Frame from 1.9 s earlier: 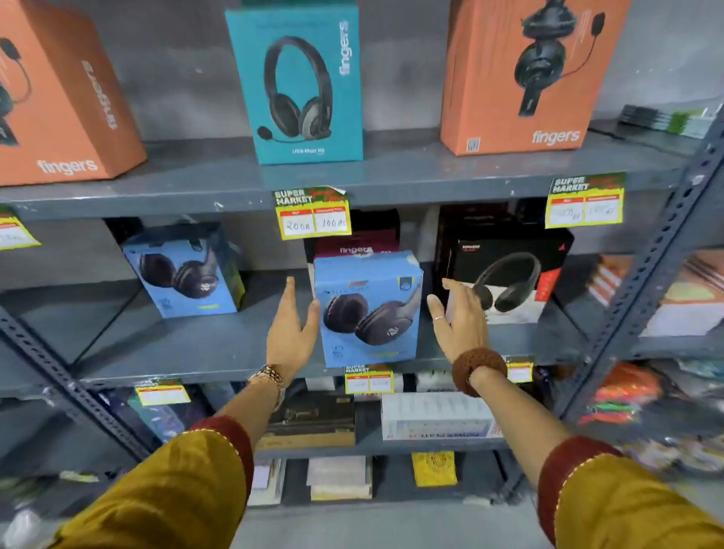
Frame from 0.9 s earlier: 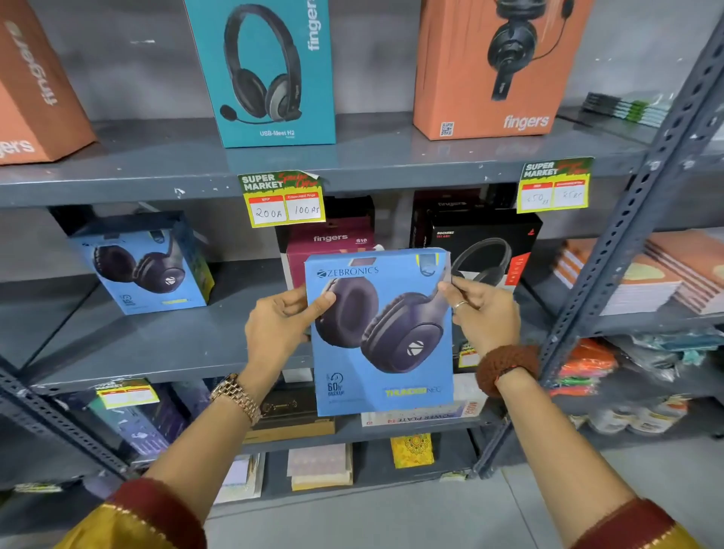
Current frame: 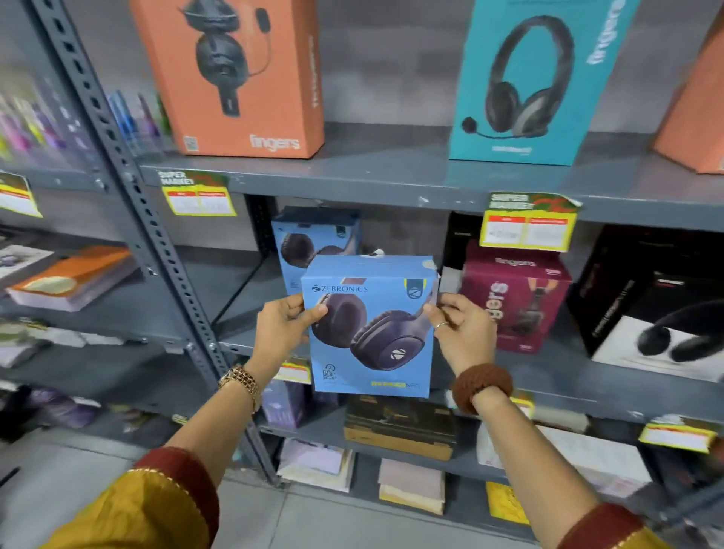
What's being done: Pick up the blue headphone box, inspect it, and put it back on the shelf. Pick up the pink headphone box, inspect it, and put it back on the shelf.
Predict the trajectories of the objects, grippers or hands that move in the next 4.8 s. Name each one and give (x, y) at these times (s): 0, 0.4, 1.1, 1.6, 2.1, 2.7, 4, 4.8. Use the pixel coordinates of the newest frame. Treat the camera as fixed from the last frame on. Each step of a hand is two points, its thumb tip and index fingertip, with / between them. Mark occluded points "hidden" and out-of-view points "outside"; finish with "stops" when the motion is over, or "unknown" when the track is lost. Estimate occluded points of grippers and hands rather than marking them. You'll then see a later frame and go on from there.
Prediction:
blue Zebronics headphone box: (370, 328) (291, 277) (292, 281) (287, 286) stops
pink Fingers headphone box: (512, 300) (512, 300) (512, 300) (512, 300) (512, 300) (505, 314) (401, 301) (385, 297)
left hand: (321, 303)/(321, 291) (253, 267)/(255, 257) (255, 275)/(251, 262) (311, 324)/(283, 323) (444, 300)/(426, 292) (475, 301)/(457, 285) (365, 323)/(357, 298) (431, 358)/(423, 337)
right hand: (419, 301)/(425, 297) (328, 267)/(333, 265) (327, 276)/(334, 270) (444, 320)/(447, 315) (559, 296)/(575, 290) (557, 305)/(560, 296) (440, 299)/(441, 280) (544, 349)/(542, 333)

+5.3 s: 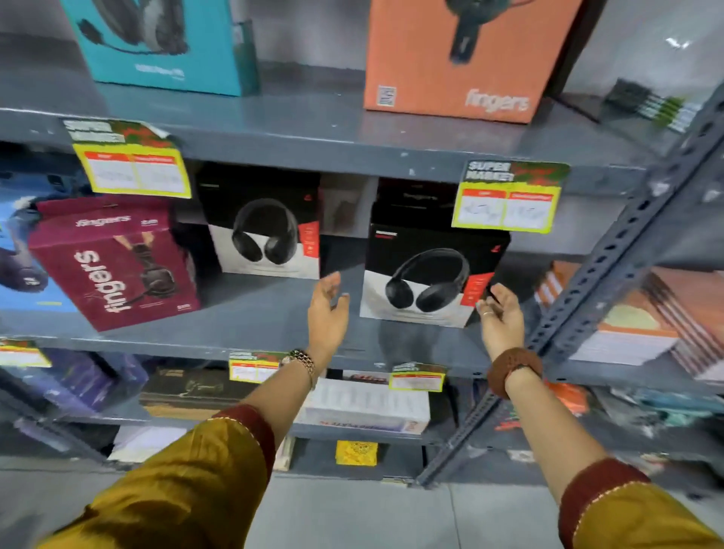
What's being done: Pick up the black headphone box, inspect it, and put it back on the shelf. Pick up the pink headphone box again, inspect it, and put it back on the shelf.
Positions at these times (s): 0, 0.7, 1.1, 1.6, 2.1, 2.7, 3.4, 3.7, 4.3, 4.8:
pink Fingers headphone box: (116, 268) (116, 268) (116, 268) (116, 268) (116, 268) (116, 268) (136, 260) (111, 270) (221, 353) (412, 316)
black and white Rockerz headphone box: (430, 272) (438, 294) (450, 347) (400, 343) (284, 283) (271, 261) (257, 260) stops
left hand: (344, 297)/(338, 279) (399, 277)/(383, 268) (405, 317)/(386, 309) (347, 322)/(333, 317) (218, 275)/(196, 282) (157, 271)/(160, 255) (22, 253)/(50, 246) outside/(12, 252) (95, 368)/(153, 344) (362, 295)/(375, 299)
right hand: (480, 304)/(491, 289) (505, 289)/(517, 285) (539, 332)/(549, 332) (478, 326)/(493, 318) (332, 286)/(343, 268) (291, 266)/(304, 229) (133, 227)/(176, 223) (120, 237)/(160, 231) (285, 356)/(295, 327) (486, 311)/(482, 298)

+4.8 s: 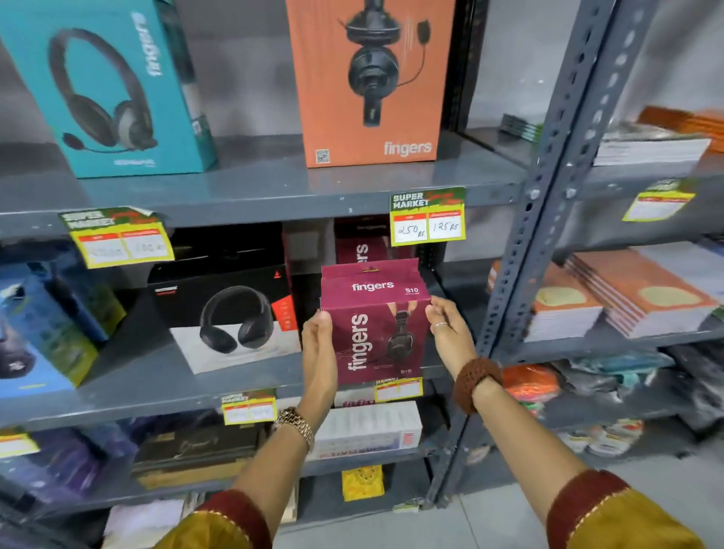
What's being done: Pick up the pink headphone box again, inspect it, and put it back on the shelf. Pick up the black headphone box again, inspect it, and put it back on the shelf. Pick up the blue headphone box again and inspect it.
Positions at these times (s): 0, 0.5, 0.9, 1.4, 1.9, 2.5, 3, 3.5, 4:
pink Fingers headphone box: (374, 326) (385, 299) (385, 298) (400, 297) stops
left hand: (325, 313)/(338, 315) (347, 281)/(350, 284) (349, 279)/(349, 282) (265, 334)/(258, 329) (150, 305)/(153, 303) (126, 291)/(140, 289) (127, 293)/(142, 292) outside outside
right hand: (427, 308)/(424, 299) (434, 281)/(427, 272) (435, 277)/(426, 270) (408, 298)/(401, 284) (283, 272)/(295, 264) (263, 285)/(276, 270) (272, 286)/(284, 271) (192, 307)/(186, 288) (5, 314)/(31, 312)

